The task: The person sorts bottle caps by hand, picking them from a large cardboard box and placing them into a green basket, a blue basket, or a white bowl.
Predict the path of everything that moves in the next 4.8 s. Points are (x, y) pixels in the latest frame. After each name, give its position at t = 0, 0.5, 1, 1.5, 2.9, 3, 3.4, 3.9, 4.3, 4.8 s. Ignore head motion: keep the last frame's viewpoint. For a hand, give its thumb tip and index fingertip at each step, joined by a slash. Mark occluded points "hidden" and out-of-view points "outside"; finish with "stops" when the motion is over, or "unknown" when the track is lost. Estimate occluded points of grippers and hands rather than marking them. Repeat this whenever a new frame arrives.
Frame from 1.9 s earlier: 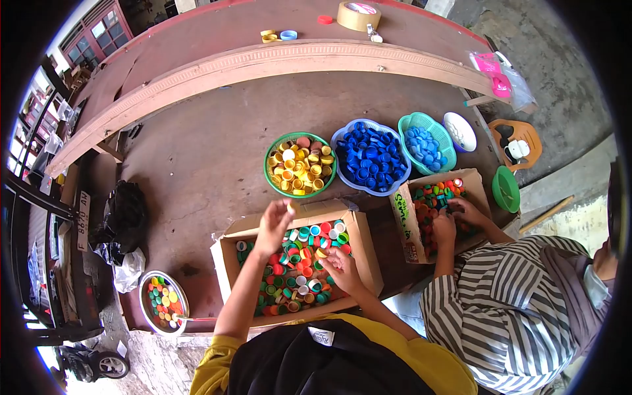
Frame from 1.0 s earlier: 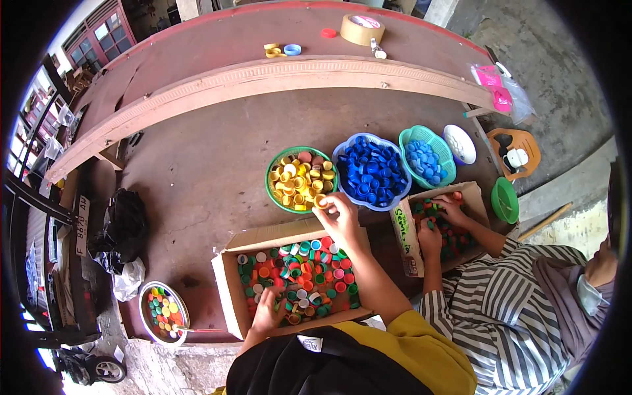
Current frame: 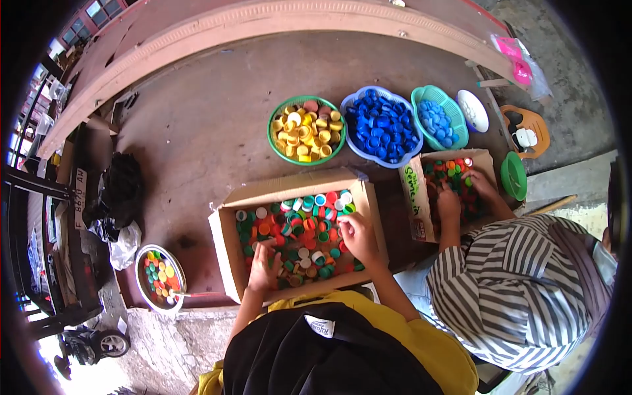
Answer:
yellow bottle cap: hidden hidden hidden (332, 246) (314, 251) (313, 226) (295, 141) hidden hidden hidden
yellow bottle cap: hidden hidden hidden hidden (330, 254) (341, 254) (345, 244) hidden hidden hidden
left hand: (278, 255)/(275, 241) (275, 256)/(272, 242) (281, 258)/(279, 244) (285, 262)/(283, 248) (311, 249)/(312, 243) (307, 221)/(309, 218) (304, 147)/(296, 134) (284, 273)/(282, 260) (273, 261)/(273, 249) (281, 267)/(279, 254)
right hand: (343, 224)/(341, 220) (343, 257)/(335, 252) (327, 264)/(328, 257) (329, 255)/(329, 243) (316, 263)/(315, 245) (319, 255)/(322, 237) (328, 245)/(330, 232) (313, 134)/(311, 123) (299, 222)/(290, 216) (317, 249)/(316, 247)

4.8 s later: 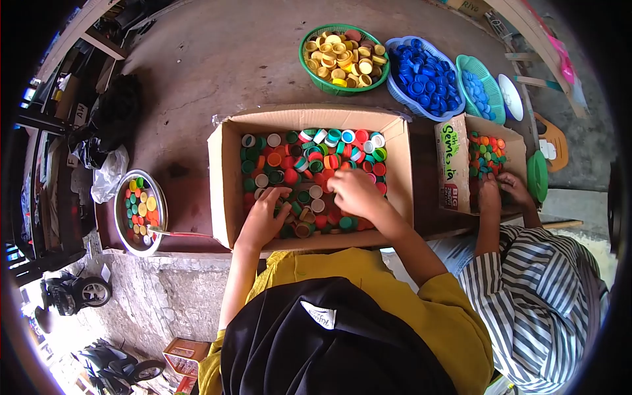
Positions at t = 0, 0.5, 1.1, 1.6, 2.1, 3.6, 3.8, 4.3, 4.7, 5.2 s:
yellow bottle cap: hidden hidden (346, 208) (333, 182) (350, 41) hidden hidden hidden hidden hidden
yellow bottle cap: hidden hidden hidden (363, 195) (361, 181) hidden hidden hidden hidden hidden
left hand: (289, 208)/(289, 191) (289, 207)/(288, 191) (290, 209)/(289, 192) (331, 185)/(335, 174) (362, 50)/(352, 31) (316, 210)/(319, 197) (318, 209)/(322, 196) (320, 217)/(315, 202) (322, 220)/(316, 200) (320, 184)/(313, 164)
right hand: (337, 193)/(337, 191) (338, 220)/(337, 215) (348, 215)/(347, 206) (336, 195)/(340, 171) (349, 179)/(353, 173) (343, 233)/(340, 225) (338, 228)/(336, 219) (343, 221)/(343, 217) (350, 226)/(347, 217) (369, 167)/(362, 152)

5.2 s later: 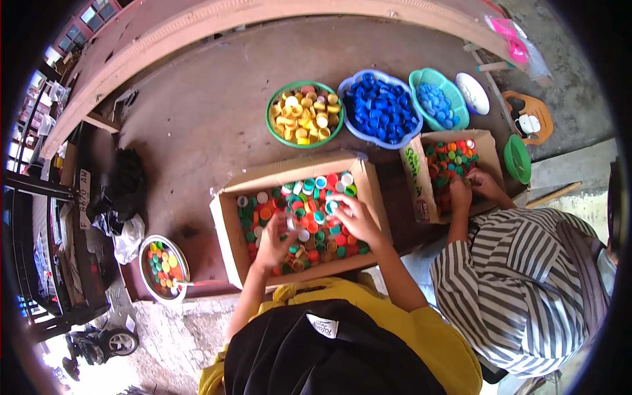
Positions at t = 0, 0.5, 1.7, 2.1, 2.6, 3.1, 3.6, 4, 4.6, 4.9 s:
yellow bottle cap: hidden hidden (321, 184) (319, 109) hidden hidden hidden hidden hidden hidden
yellow bottle cap: hidden hidden hidden hidden hidden hidden (297, 246) (303, 203) (315, 110) hidden
left hand: (299, 232)/(291, 217) (301, 247)/(293, 239) (288, 240)/(279, 220) (301, 252)/(300, 240) (276, 232)/(268, 219) (288, 264)/(286, 256) (293, 251)/(288, 248) (293, 242)/(286, 230) (289, 250)/(284, 236) (275, 243)/(271, 232)
right hand: (334, 210)/(327, 199) (333, 252)/(331, 245) (327, 183)/(322, 178) (315, 114)/(315, 106) (308, 199)/(302, 199) (309, 245)/(309, 241) (299, 249)/(303, 248) (304, 216)/(304, 205) (310, 118)/(307, 107) (301, 219)/(298, 217)

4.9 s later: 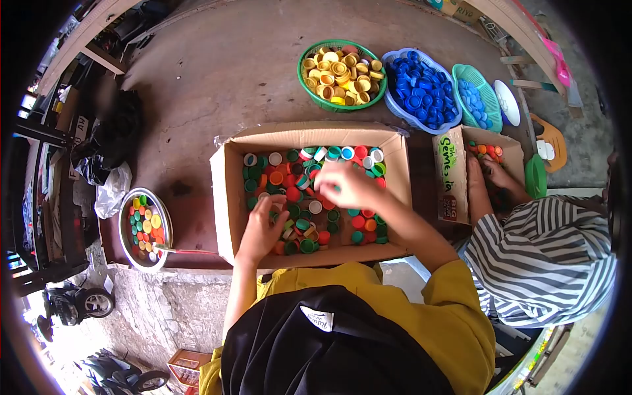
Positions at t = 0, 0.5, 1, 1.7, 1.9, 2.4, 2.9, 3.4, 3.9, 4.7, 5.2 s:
yellow bottle cap: hidden hidden (317, 201) (347, 82) hidden hidden hidden hidden hidden hidden hidden
yellow bottle cap: hidden hidden hidden (308, 194) (306, 190) (377, 81) hidden hidden hidden hidden hidden
yellow bottle cap: hidden hidden hidden hidden hidden hidden hidden hidden hidden (349, 116) (350, 59)
left hand: (286, 214)/(284, 200) (300, 239)/(300, 222) (310, 238)/(308, 215) (304, 198)/(300, 192) (301, 193)/(294, 184) (304, 194)/(297, 177) (307, 196)/(302, 179) (297, 188)/(289, 173) (249, 221)/(244, 209) (261, 224)/(255, 215) (268, 221)/(266, 210)
right hand: (324, 189)/(321, 186) (306, 236)/(311, 228) (318, 204)/(318, 191) (341, 92)/(345, 73) (302, 195)/(296, 185) (378, 80)/(379, 71) (323, 62)/(333, 47) (324, 66)/(335, 41) (297, 237)/(293, 235) (347, 127)/(352, 109) (346, 65)/(350, 50)

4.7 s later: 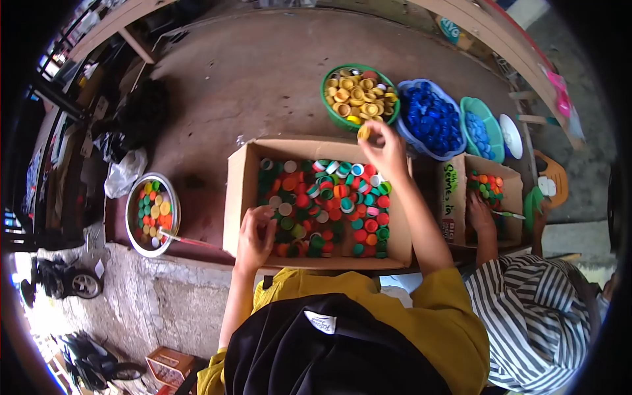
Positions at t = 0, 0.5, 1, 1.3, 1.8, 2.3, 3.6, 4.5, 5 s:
yellow bottle cap: (364, 132) (369, 84) hidden hidden hidden hidden hidden hidden hidden
yellow bottle cap: hidden hidden hidden hidden hidden hidden (336, 204) (381, 79) hidden
left hand: (272, 221)/(268, 210) (278, 220)/(278, 209) (287, 241)/(288, 227) (288, 246)/(291, 232) (294, 249)/(293, 233) (284, 234)/(289, 222) (322, 205)/(331, 200) (294, 201)/(289, 187) (299, 212)/(295, 195)
right hand: (361, 142)/(368, 126) (365, 88)/(370, 75) (343, 231)/(334, 229) (330, 249)/(322, 239) (328, 251)/(327, 245) (315, 230)/(313, 233) (335, 211)/(324, 197) (367, 78)/(374, 74) (359, 76)/(369, 71)

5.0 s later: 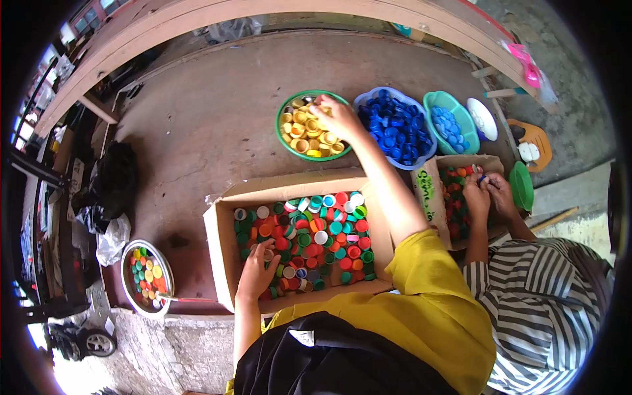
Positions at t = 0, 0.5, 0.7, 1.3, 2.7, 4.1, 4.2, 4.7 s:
left hand: (278, 258)/(272, 243) (280, 269)/(282, 256) (280, 257)/(277, 245) (262, 246)/(252, 232) (281, 260)/(275, 244) (229, 273)/(219, 266) (230, 274)/(224, 269) (236, 274)/(232, 269)
right hand: (309, 109)/(320, 97) (315, 240)/(313, 230) (313, 251)/(310, 240) (306, 264)/(296, 259) (329, 150)/(331, 142) (279, 277)/(267, 278) (286, 271)/(276, 270) (297, 272)/(287, 268)

